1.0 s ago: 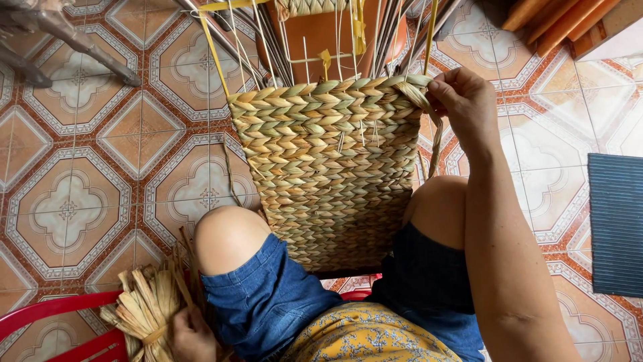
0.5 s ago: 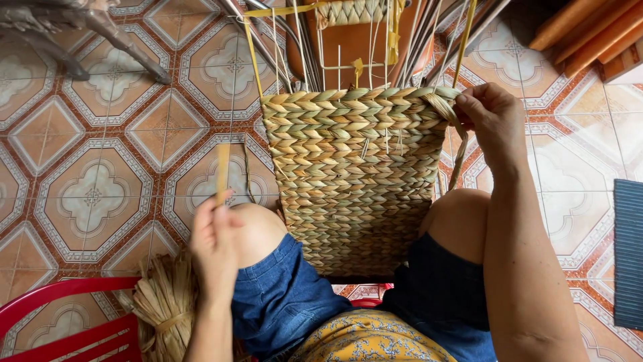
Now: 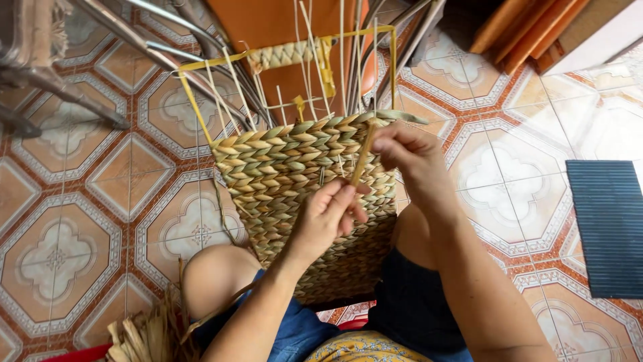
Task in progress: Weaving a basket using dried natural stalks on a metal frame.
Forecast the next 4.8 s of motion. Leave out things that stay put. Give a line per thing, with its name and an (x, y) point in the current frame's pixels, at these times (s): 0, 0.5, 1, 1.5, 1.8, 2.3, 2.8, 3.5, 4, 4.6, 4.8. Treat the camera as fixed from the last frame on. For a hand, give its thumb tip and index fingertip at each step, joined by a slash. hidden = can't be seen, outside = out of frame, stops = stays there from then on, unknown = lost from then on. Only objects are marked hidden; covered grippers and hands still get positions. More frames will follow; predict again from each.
flat tan dried stalk: (354, 183) (510, 107) (493, 142) (481, 120) (450, 113) (413, 121) (411, 130) (442, 153) (416, 118) (394, 108) (386, 105)
thick greenish dried stalk: (415, 159) (414, 160) (416, 159) (406, 171) (390, 145) (495, 56) (368, 43) (508, 87) (363, 87) (459, 198) (448, 213)
left hand: (346, 188)/(361, 192) (383, 146)/(384, 140) (378, 117)/(375, 113) (374, 115)/(373, 105) (379, 105)/(371, 101) (391, 118)/(382, 121) (383, 103)/(378, 109) (408, 112)/(396, 93) (389, 93)/(388, 92) (391, 106)/(387, 99) (381, 104)/(380, 85)
right hand: (389, 138)/(382, 131) (565, 81)/(567, 69) (404, 116)/(402, 109) (383, 113)/(396, 107) (390, 146)/(401, 142) (407, 79)/(415, 74) (404, 80)/(394, 67) (539, 67)/(503, 88) (413, 120)/(409, 112) (397, 111)/(396, 108) (399, 118)/(388, 100)

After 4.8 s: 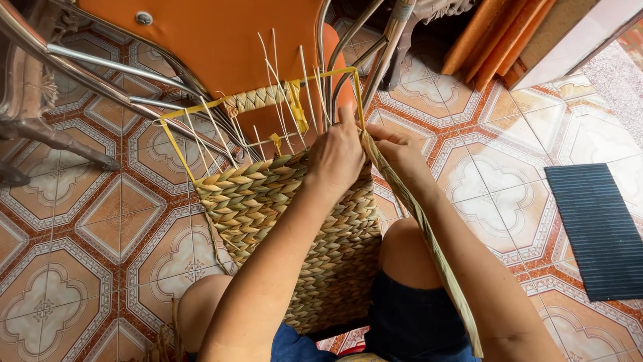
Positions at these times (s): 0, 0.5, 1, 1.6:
flat tan dried stalk: (355, 133) (335, 127) (315, 217) (297, 202)
thick greenish dried stalk: (426, 231) (428, 229) (436, 221) (345, 68)
left hand: (352, 132)/(349, 114) (352, 143)/(342, 147) (311, 231)/(325, 232) (343, 137)/(342, 122)
right hand: (370, 143)/(358, 127) (359, 143)/(352, 135) (365, 138)/(356, 119) (356, 125)/(354, 122)

